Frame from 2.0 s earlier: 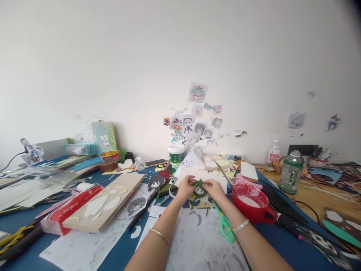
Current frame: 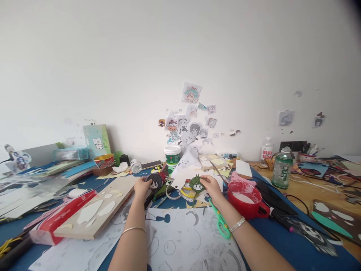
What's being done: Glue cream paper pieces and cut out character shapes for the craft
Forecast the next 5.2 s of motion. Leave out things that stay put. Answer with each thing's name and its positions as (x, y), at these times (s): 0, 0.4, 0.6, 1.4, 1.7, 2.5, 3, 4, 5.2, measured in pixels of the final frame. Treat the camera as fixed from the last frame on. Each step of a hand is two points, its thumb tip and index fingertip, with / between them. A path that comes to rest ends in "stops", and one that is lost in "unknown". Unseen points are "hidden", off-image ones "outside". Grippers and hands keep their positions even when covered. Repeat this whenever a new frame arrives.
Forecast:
black-haired character cutout: (155, 181) (156, 172) (168, 171) (189, 181) (191, 183) (193, 185) (193, 184) hidden hidden
red-haired character cutout: (158, 180) (158, 180) (158, 180) (158, 180) (158, 180) (157, 180) (166, 181) (190, 184) (191, 184)
brown-haired character cutout: hidden hidden hidden hidden hidden hidden (162, 176) (162, 171) (161, 166)
left hand: (152, 178)/(150, 178) (153, 170)/(151, 168) (163, 169)/(164, 167) (184, 173)/(185, 171) (186, 174)/(188, 175) (155, 181)/(153, 177) unknown

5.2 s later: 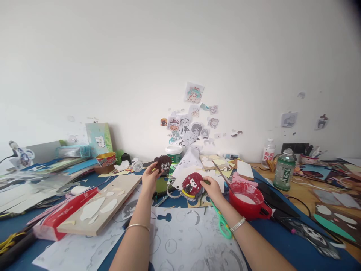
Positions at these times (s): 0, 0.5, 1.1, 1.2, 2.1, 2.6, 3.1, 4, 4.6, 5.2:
red-haired character cutout: (193, 184) (197, 181) (195, 182) (195, 181) (192, 183) (199, 180) (198, 182) (197, 184) (194, 180) (196, 174)
brown-haired character cutout: (163, 165) (186, 183) (189, 191) (189, 191) (176, 175) (174, 173) (184, 180) (187, 185) (186, 183) (185, 180)
left hand: (159, 169)/(157, 163) (180, 185)/(181, 177) (188, 187)/(184, 185) (187, 185)/(183, 184) (174, 170)/(170, 170) (171, 169)/(170, 167) (181, 174)/(178, 173) (190, 181)/(190, 175) (189, 178)/(188, 179) (184, 172)/(184, 172)
right hand: (201, 181)/(201, 181) (202, 180)/(201, 180) (202, 179)/(201, 180) (202, 179)/(201, 180) (200, 180)/(201, 180) (206, 173)/(206, 173) (204, 174)/(204, 174) (204, 175)/(201, 174) stops

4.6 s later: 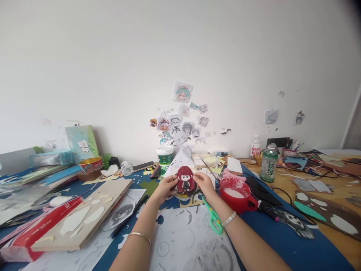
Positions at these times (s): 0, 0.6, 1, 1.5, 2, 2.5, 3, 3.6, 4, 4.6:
black-haired character cutout: hidden hidden hidden (190, 186) (189, 186) (188, 186) (188, 186) (188, 185) (189, 185) (180, 179)
red-haired character cutout: (185, 180) (187, 174) (183, 177) (175, 178) (165, 171) (167, 173) (167, 174) (166, 174) (174, 185) (166, 183)
brown-haired character cutout: (177, 183) (176, 181) (176, 178) (176, 173) (175, 169) (176, 170) hidden hidden hidden hidden
left hand: (180, 179)/(180, 179) (175, 173)/(175, 173) (176, 171)/(180, 174) (170, 170)/(175, 170) (157, 167)/(164, 162) (159, 167)/(166, 164) (160, 168)/(166, 165) (160, 168)/(163, 164) (180, 181)/(178, 177) (170, 178)/(168, 172)
right hand: (192, 176)/(193, 176) (193, 175)/(194, 175) (189, 178)/(190, 178) (195, 175)/(193, 175) (191, 189)/(196, 179) (189, 191)/(192, 180) (188, 192)/(191, 180) (192, 179)/(193, 176) (191, 178)/(192, 176) (198, 184)/(198, 181)

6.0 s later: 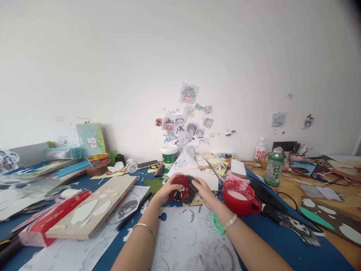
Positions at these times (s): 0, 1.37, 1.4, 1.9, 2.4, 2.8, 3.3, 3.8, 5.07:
black-haired character cutout: (191, 186) (189, 184) (189, 184) (188, 185) (189, 184) (188, 182) (188, 182) (188, 181) (135, 166)
red-haired character cutout: (179, 188) (155, 176) (149, 174) (112, 173) (113, 176) stops
left hand: (183, 186)/(183, 175) (154, 167)/(153, 167) (149, 166)/(148, 165) (115, 167)/(118, 165) unknown
right hand: (192, 179)/(191, 178) (190, 185)/(189, 181) (190, 185)/(190, 181) (191, 186)/(190, 182) (190, 186)/(190, 182) (190, 185)/(190, 182) (192, 183)/(191, 180) (191, 179)/(191, 178) (195, 181)/(196, 178)

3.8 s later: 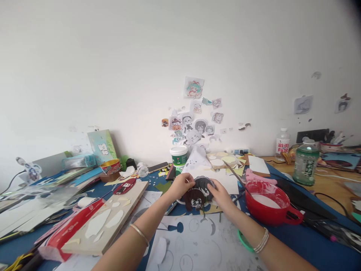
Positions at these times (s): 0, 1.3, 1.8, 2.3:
black-haired character cutout: (203, 186) (145, 172) (139, 184) (138, 186)
left hand: (194, 183)/(192, 184) (141, 165)/(141, 167) (142, 168)/(140, 165) (178, 184)/(175, 187)

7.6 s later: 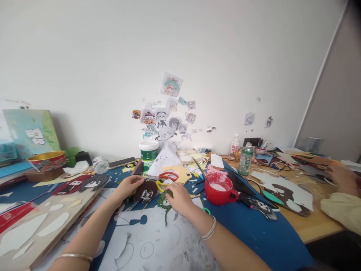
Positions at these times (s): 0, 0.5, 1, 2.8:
green-haired character cutout: (165, 201) (166, 200) (168, 194) (97, 185)
right hand: (167, 194)/(164, 191) (166, 199)/(164, 190) (169, 194)/(163, 185) (106, 180)/(99, 178)

